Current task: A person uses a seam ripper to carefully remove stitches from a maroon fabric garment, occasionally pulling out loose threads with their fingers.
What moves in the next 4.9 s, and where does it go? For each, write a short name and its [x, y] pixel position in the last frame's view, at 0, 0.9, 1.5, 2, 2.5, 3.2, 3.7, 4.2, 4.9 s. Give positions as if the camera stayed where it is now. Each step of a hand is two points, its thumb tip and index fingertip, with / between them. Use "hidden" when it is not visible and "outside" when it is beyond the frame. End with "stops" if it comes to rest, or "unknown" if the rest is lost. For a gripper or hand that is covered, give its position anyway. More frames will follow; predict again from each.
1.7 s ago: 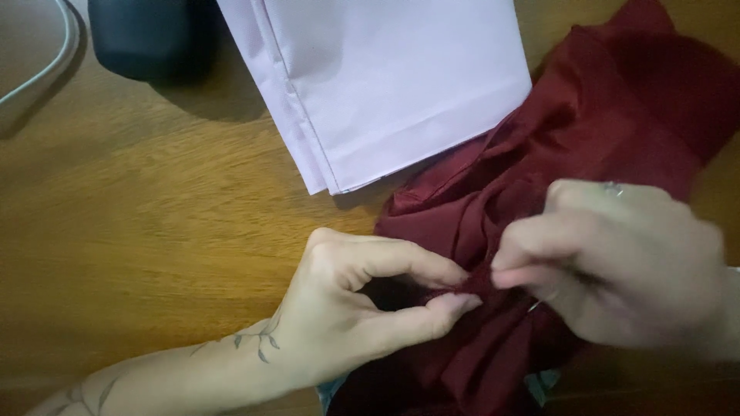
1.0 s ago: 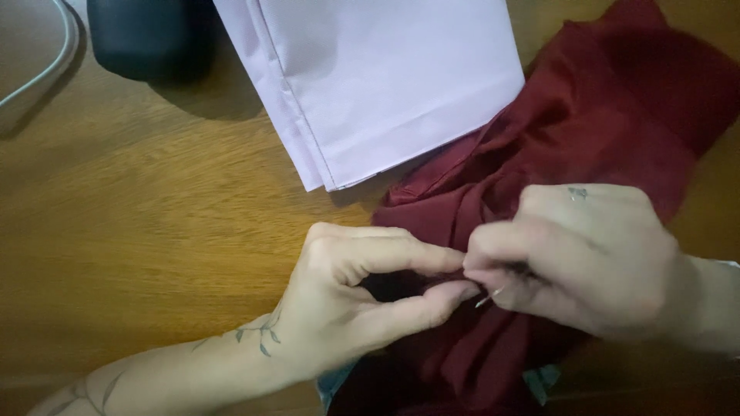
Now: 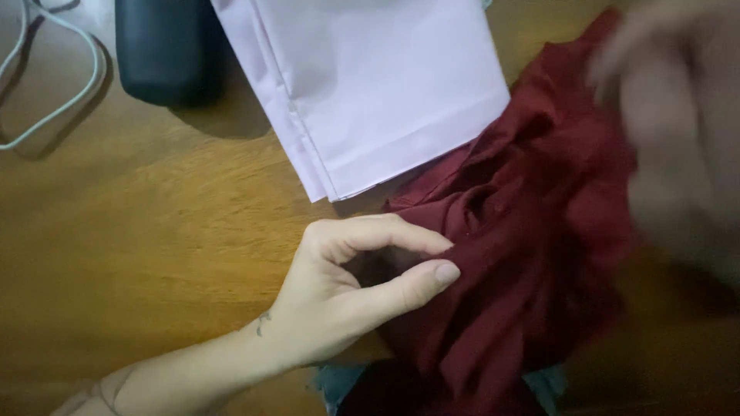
maroon fabric garment: [532, 214] [512, 165] [513, 166] [514, 163] [516, 162] [507, 154] [519, 145] [487, 201] [511, 173]
seam ripper with green handle: [541, 182] [467, 250] [467, 245] [467, 243] [463, 248] [459, 256] [462, 248] stops
left hand: [449, 278]/[451, 257] [441, 273]/[452, 248] [441, 273]/[451, 251] [440, 273]/[450, 250] [440, 272]/[451, 248] [439, 271]/[450, 252] [439, 273]/[449, 251] [441, 278]/[451, 265] [435, 270]/[446, 242]
right hand: [606, 123]/[544, 157] [508, 237]/[469, 219] [515, 240]/[468, 218] [520, 238]/[468, 218] [501, 230]/[463, 222] [484, 215]/[458, 232] [483, 240]/[464, 241] [522, 169]/[516, 190] [517, 238]/[468, 231]

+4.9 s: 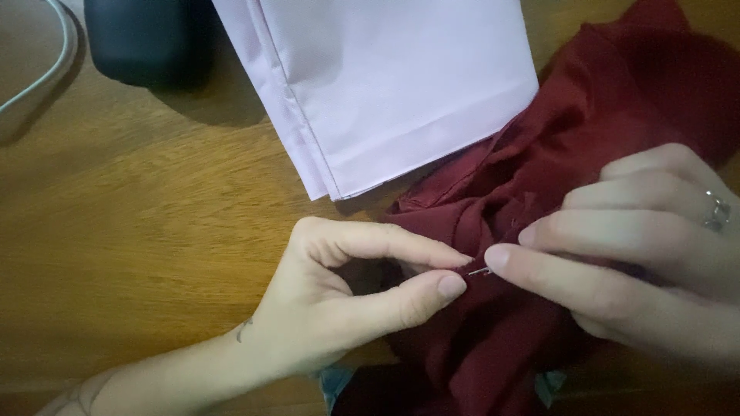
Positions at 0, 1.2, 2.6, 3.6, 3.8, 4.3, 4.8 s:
maroon fabric garment: [549, 185] [538, 173] [550, 146] [549, 166] [550, 155] [568, 153] [582, 220]
seam ripper with green handle: [487, 270] [480, 262] [476, 267] [475, 263] [497, 253] [559, 225] [692, 401]
left hand: [454, 292]/[466, 259] [452, 290]/[463, 258] [455, 291]/[465, 267] [459, 291]/[461, 270] [461, 295]/[464, 278] [463, 302]/[470, 274] [486, 321]/[375, 297]
right hand: [549, 259]/[492, 246] [515, 238]/[483, 244] [493, 242]/[481, 252] [499, 253]/[475, 261] [505, 226]/[494, 244] [516, 304]/[506, 238] [534, 271]/[535, 242]

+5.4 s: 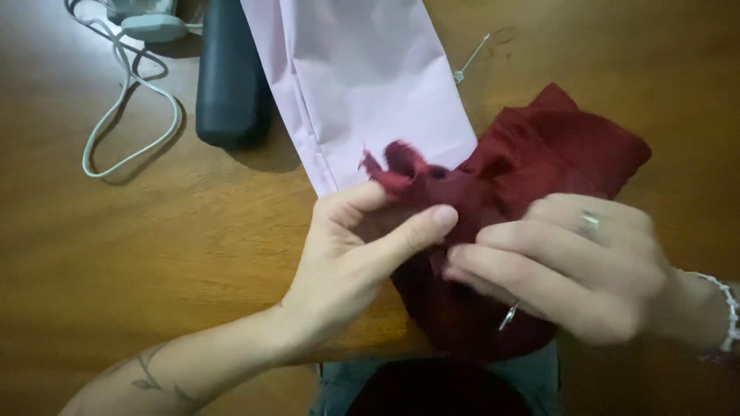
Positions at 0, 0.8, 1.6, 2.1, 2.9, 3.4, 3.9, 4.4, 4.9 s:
maroon fabric garment: [515, 191] [510, 276] [463, 227] [479, 187] [460, 182] [464, 189] stops
seam ripper with green handle: [511, 313] hidden [523, 202] [479, 232] [455, 243] [458, 265] [449, 254] [445, 250] [457, 268]
left hand: [447, 225]/[451, 201] [460, 295]/[470, 228] [428, 245]/[424, 237] [421, 240]/[423, 227] stops
right hand: [466, 272]/[460, 247] [454, 220]/[453, 206] [513, 215]/[482, 184] [491, 237]/[444, 223] [486, 241]/[440, 216] [495, 278]/[458, 247] [502, 276]/[455, 240] [501, 261]/[457, 230] [468, 279]/[478, 294]

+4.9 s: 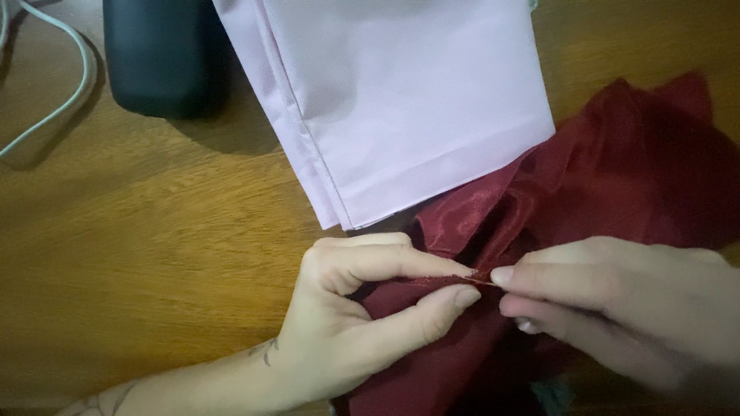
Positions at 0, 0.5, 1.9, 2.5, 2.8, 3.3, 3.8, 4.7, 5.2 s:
maroon fabric garment: [549, 225] [519, 243] [537, 237] [536, 243] [537, 245] [535, 237] [535, 239] [539, 240] [543, 240]
seam ripper with green handle: [493, 284] hidden [557, 309] [496, 308] [494, 306] [489, 303] [498, 310] [490, 295] [489, 302]
left hand: [469, 297]/[475, 278] [471, 302]/[470, 294] [482, 327]/[477, 305] [477, 319]/[469, 299] stops
right hand: [509, 304]/[519, 319] [572, 251]/[572, 228] [578, 275]/[505, 264] [515, 323]/[494, 296] [516, 327]/[490, 287] [519, 321]/[483, 290] [524, 313]/[499, 291] [522, 322]/[494, 279] [514, 328]/[496, 294]

